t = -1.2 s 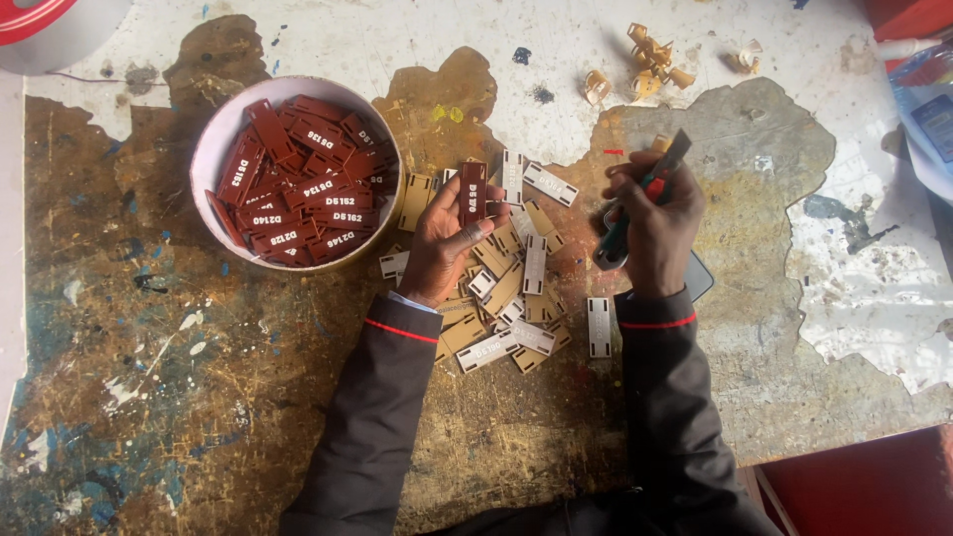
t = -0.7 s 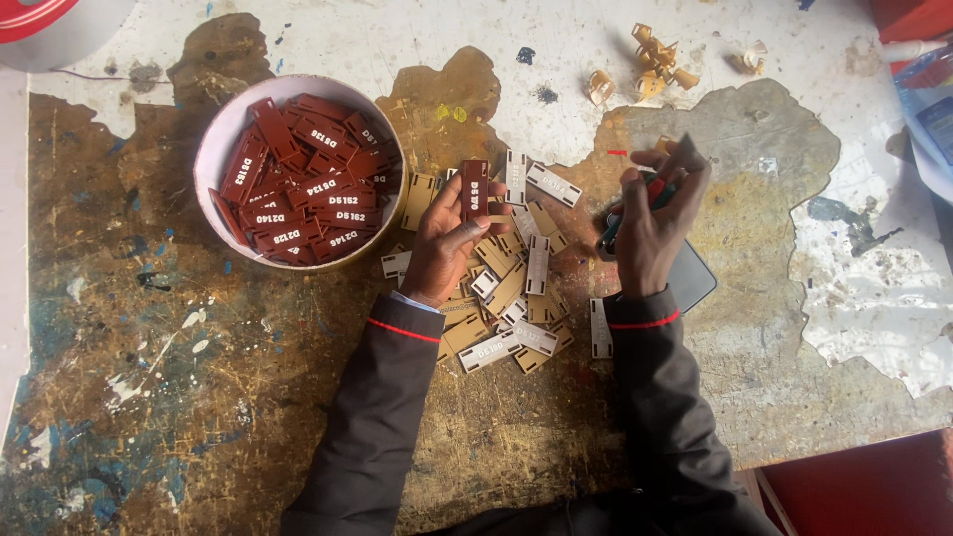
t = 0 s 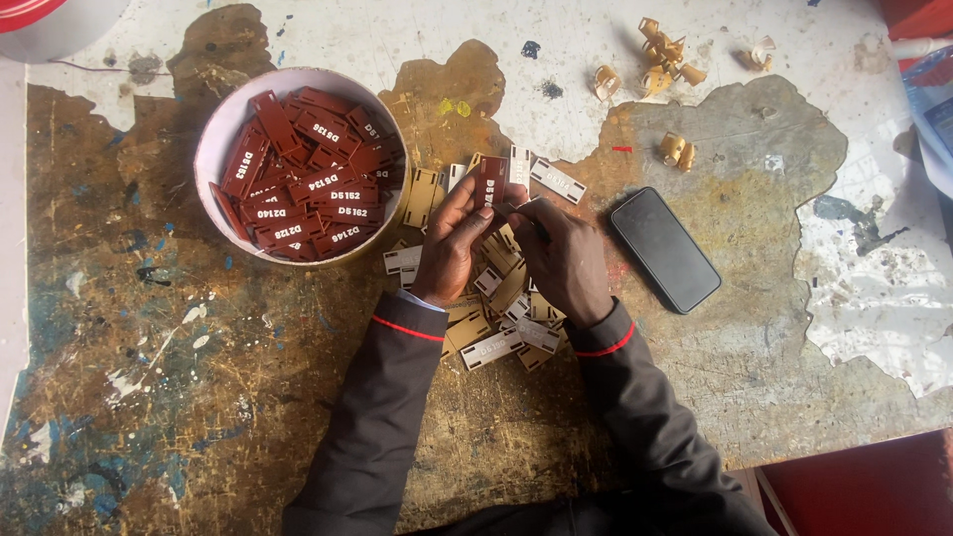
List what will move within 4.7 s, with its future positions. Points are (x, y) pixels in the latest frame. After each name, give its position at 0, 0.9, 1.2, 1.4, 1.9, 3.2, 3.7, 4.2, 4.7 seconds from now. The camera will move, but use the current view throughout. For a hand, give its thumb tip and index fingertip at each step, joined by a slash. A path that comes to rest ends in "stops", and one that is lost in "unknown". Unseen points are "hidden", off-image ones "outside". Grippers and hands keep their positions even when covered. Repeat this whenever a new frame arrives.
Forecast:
left hand: (489, 208)/(493, 163) (498, 208)/(510, 174) (498, 208)/(513, 180) (497, 208)/(512, 184) (494, 207)/(511, 183) (495, 212)/(504, 168) (495, 207)/(511, 176) (497, 209)/(517, 188) (494, 215)/(494, 162)

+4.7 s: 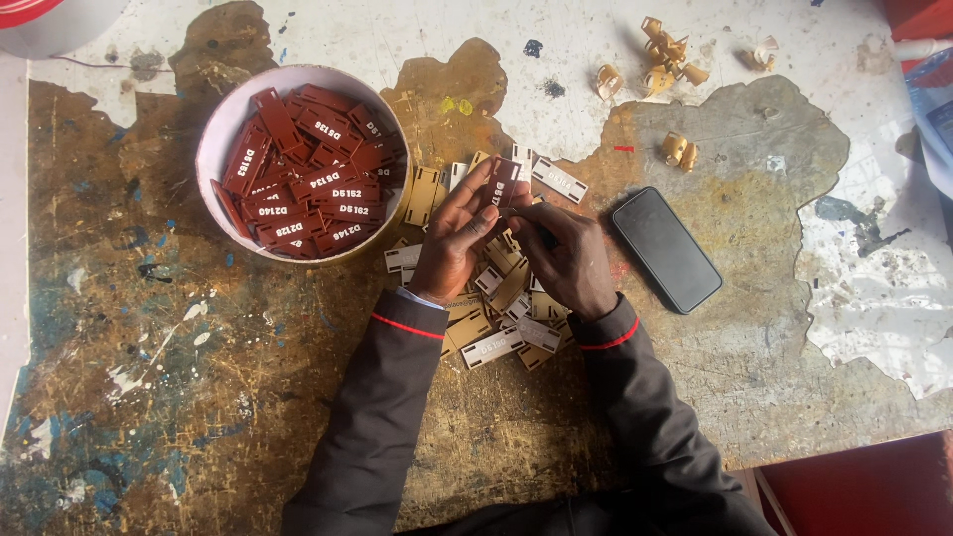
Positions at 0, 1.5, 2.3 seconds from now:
left hand: (495, 213)/(495, 159) (487, 197)/(498, 179) (499, 204)/(517, 196)

